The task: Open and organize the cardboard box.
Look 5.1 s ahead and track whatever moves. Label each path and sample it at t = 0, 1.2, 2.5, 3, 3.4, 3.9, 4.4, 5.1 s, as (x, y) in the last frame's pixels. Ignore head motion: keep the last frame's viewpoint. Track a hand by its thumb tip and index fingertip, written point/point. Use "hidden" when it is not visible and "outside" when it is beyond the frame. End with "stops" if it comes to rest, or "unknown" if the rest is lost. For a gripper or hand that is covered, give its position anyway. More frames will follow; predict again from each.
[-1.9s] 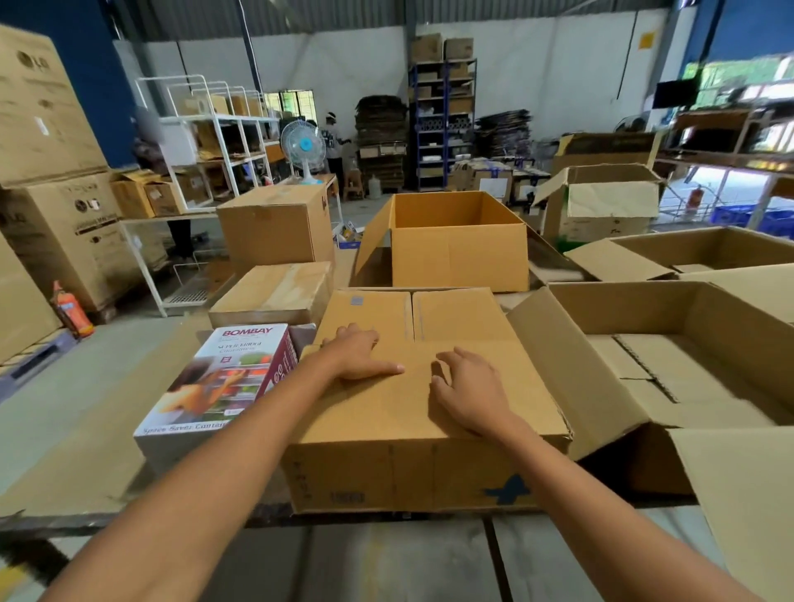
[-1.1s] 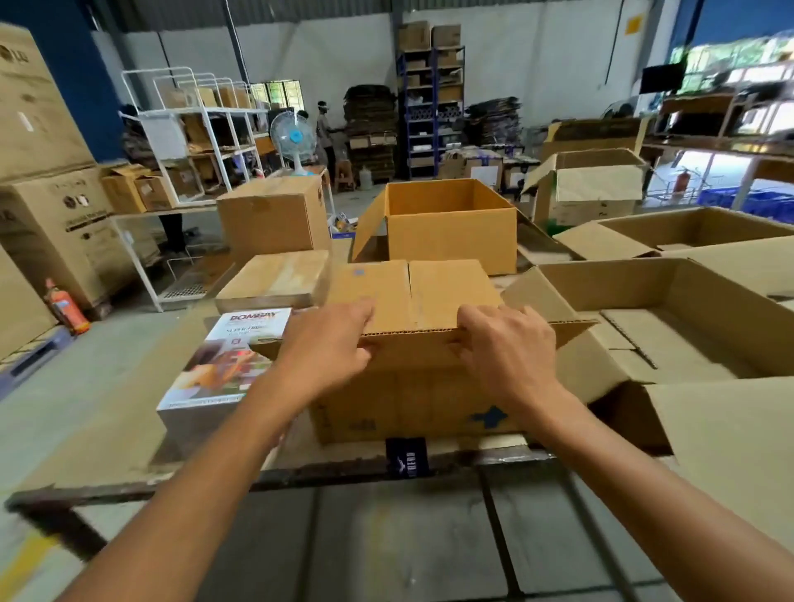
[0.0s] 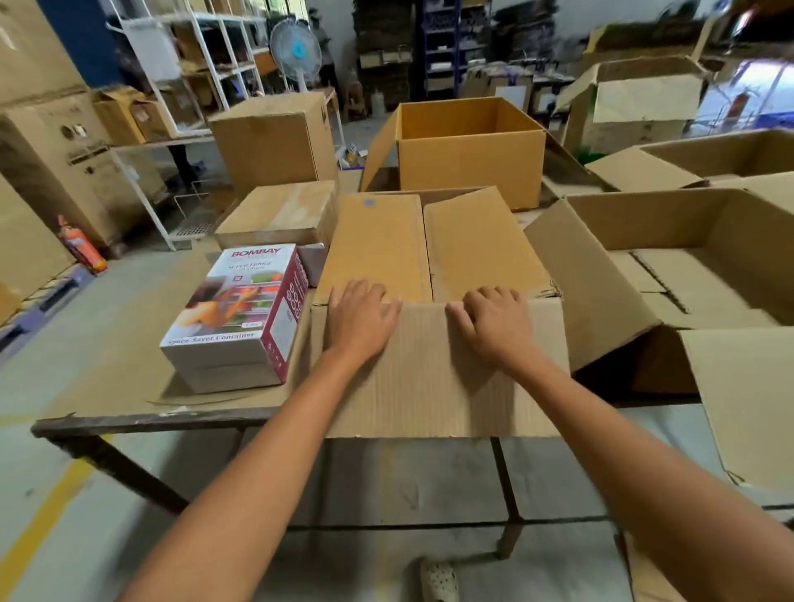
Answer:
wide cardboard box with blue logo: (434, 298) (445, 301) (466, 296) (456, 309) (464, 300) (451, 297) (454, 286) (426, 266)
left hand: (396, 297)/(383, 299) (281, 192)/(288, 197) (326, 291)/(338, 280) (344, 292)/(347, 276) (354, 293)/(357, 266) (589, 270)/(571, 290) (595, 257)/(585, 261) (549, 250)/(544, 236)
right hand: (453, 303)/(468, 318) (416, 304)/(427, 307) (336, 292)/(343, 295) (432, 285)/(439, 274) (497, 210)/(495, 203) (708, 205)/(702, 206) (685, 234)/(690, 213) (575, 298)/(567, 308)

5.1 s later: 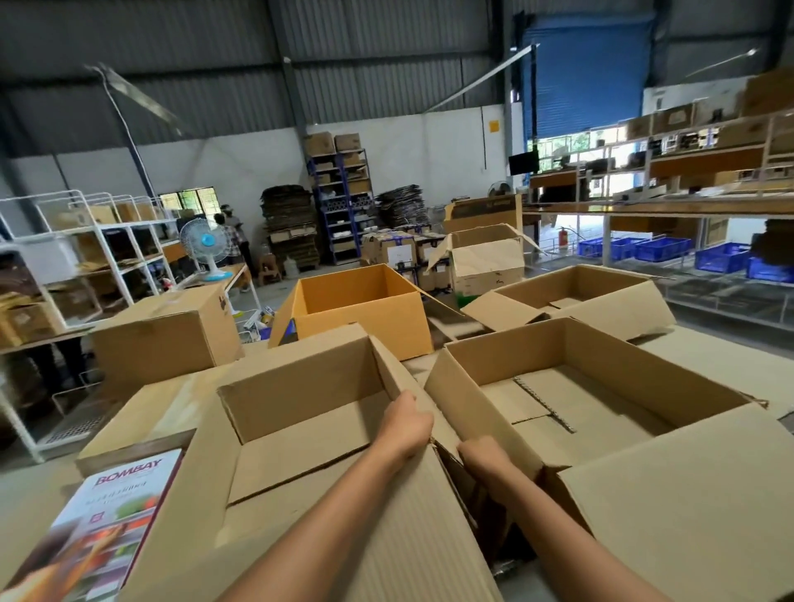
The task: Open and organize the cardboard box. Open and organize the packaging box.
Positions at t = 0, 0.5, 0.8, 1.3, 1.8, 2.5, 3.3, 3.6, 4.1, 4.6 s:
wide cardboard box with blue logo: (316, 453) (322, 478) (324, 447) (345, 441) (349, 438) (349, 477) (360, 484) (377, 473) stops
white Bombay container packaging box: (99, 528) (99, 528) (99, 528) (99, 528) (99, 528) (99, 528) (99, 528) (99, 528) (99, 528) (46, 564)
left hand: (422, 418)/(418, 401) (331, 452)/(336, 440) (281, 399)/(281, 383) (264, 404)/(263, 382) (263, 406)/(265, 377) (283, 511)/(264, 489) (206, 572)/(188, 541) outside outside outside
right hand: (463, 452)/(460, 465) (401, 426)/(404, 424) (368, 396)/(365, 373) (371, 368)/(371, 348) (373, 367)/(374, 351) (359, 504)/(357, 459) outside/(292, 544) outside outside/(58, 597) (74, 543)/(108, 511)

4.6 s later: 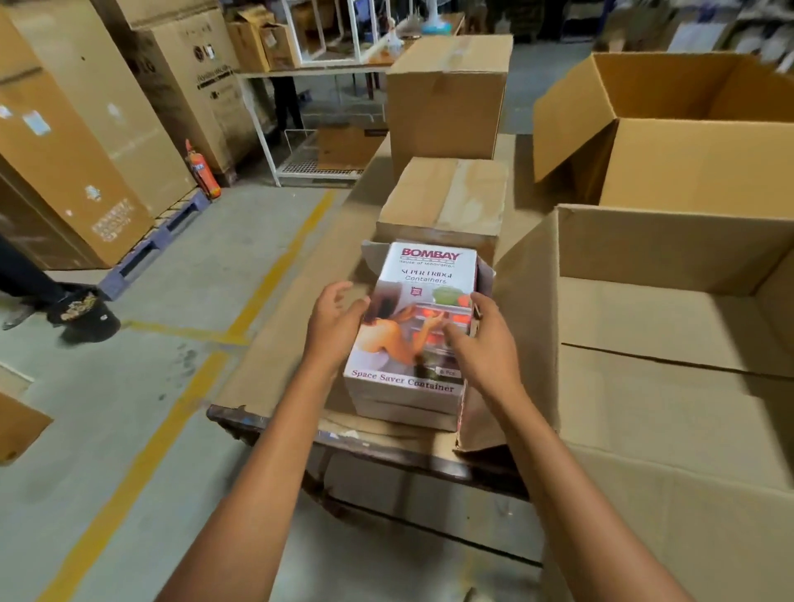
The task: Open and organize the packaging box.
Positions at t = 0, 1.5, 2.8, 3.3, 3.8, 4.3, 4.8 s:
white Bombay container packaging box: (413, 329) (386, 305) (359, 301) (374, 306) (374, 304) (381, 300) (381, 300)
left hand: (363, 303)/(357, 288) (248, 273)/(301, 286) (280, 172)/(303, 181) (279, 209)/(301, 182) (266, 211)/(298, 183) (170, 169)/(196, 159) (52, 295)/(82, 264)
right hand: (443, 325)/(459, 303) (353, 354)/(381, 314) (254, 203)/(279, 222) (321, 214)/(342, 193) (334, 213)/(360, 193) (269, 198)/(308, 185) (53, 317)/(96, 284)

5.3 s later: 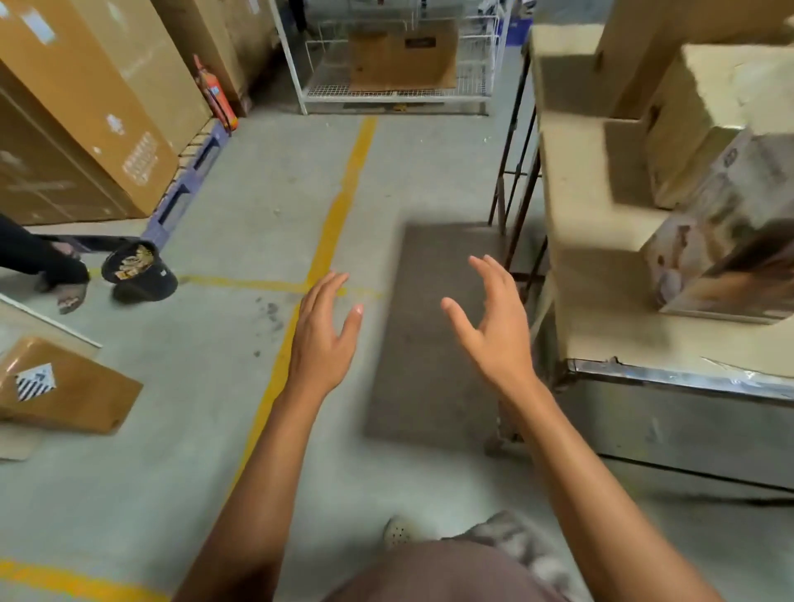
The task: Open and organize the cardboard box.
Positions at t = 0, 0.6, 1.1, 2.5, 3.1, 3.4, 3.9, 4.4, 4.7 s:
small taped cardboard box: (713, 112) (713, 112) (713, 112) (730, 157) (693, 120) (681, 109) (687, 121) (686, 139) (668, 100)
left hand: (358, 303)/(348, 279) (396, 182)/(391, 161) (484, 93)/(488, 75) (771, 56)/(762, 54) (666, 31)/(685, 26) outside/(666, 37) outside (774, 9)/(770, 17) outside
right hand: (448, 300)/(469, 263) (450, 203)/(470, 180) (524, 111)/(551, 97) (780, 110)/outside (664, 121)/(724, 132) (658, 99)/(714, 117) (789, 35)/outside outside (737, 26)/(775, 39)

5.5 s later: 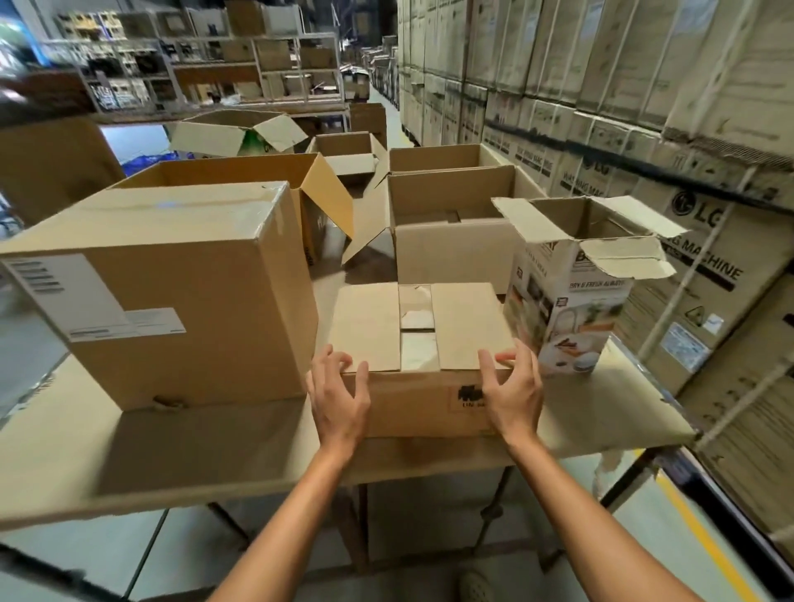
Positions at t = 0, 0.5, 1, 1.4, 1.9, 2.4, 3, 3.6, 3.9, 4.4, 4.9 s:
small taped cardboard box: (419, 360) (417, 357) (365, 363) (359, 365) (382, 359) (397, 360) (400, 362) (399, 374) (398, 387) (394, 369) (399, 366)
left hand: (365, 362)/(357, 366) (400, 339)/(364, 319) (334, 344)/(300, 326) (324, 358)/(289, 335) (338, 312)/(326, 313) (238, 338)/(263, 339) (329, 332)/(323, 315) (335, 263)/(317, 231) (355, 275)/(353, 292) (367, 283)/(360, 276) (372, 304)/(352, 303)
right hand: (483, 349)/(497, 359) (422, 347)/(476, 311) (405, 289)/(407, 309) (488, 344)/(494, 342) (440, 335)/(456, 329) (493, 334)/(487, 309) (471, 329)/(471, 296) (450, 264)/(482, 223) (438, 290)/(447, 277) (432, 288)/(435, 283) (432, 306)/(421, 296)

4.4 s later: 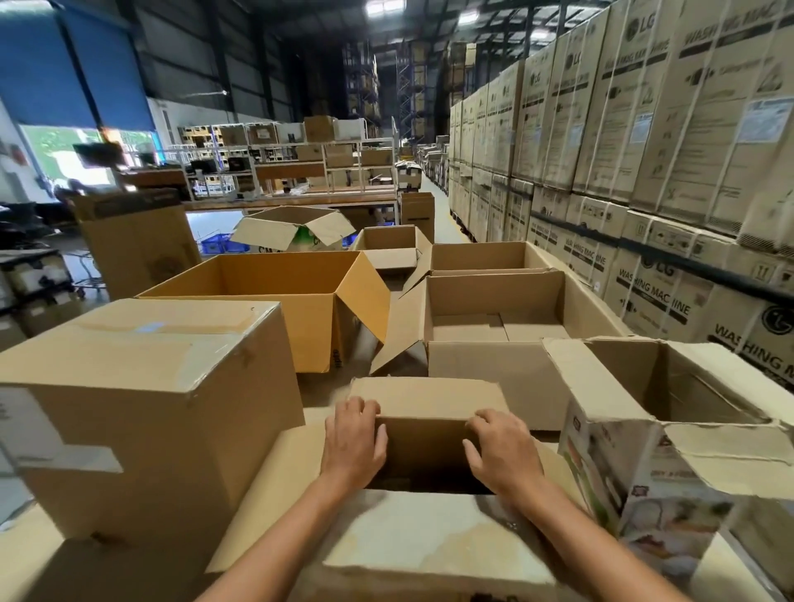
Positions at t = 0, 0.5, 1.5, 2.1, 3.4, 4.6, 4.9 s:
small taped cardboard box: (422, 490) (427, 490) (433, 461) (411, 446) stops
tall cardboard box with white label: (149, 416) (149, 416) (149, 416) (149, 416) (149, 416) (149, 416) (162, 426)
left hand: (385, 424)/(379, 413) (383, 471)/(360, 463) (345, 587)/(328, 541) outside/(329, 559) unknown
right hand: (463, 438)/(467, 428) (459, 479)/(447, 461) outside/(452, 546) outside/(456, 531) unknown

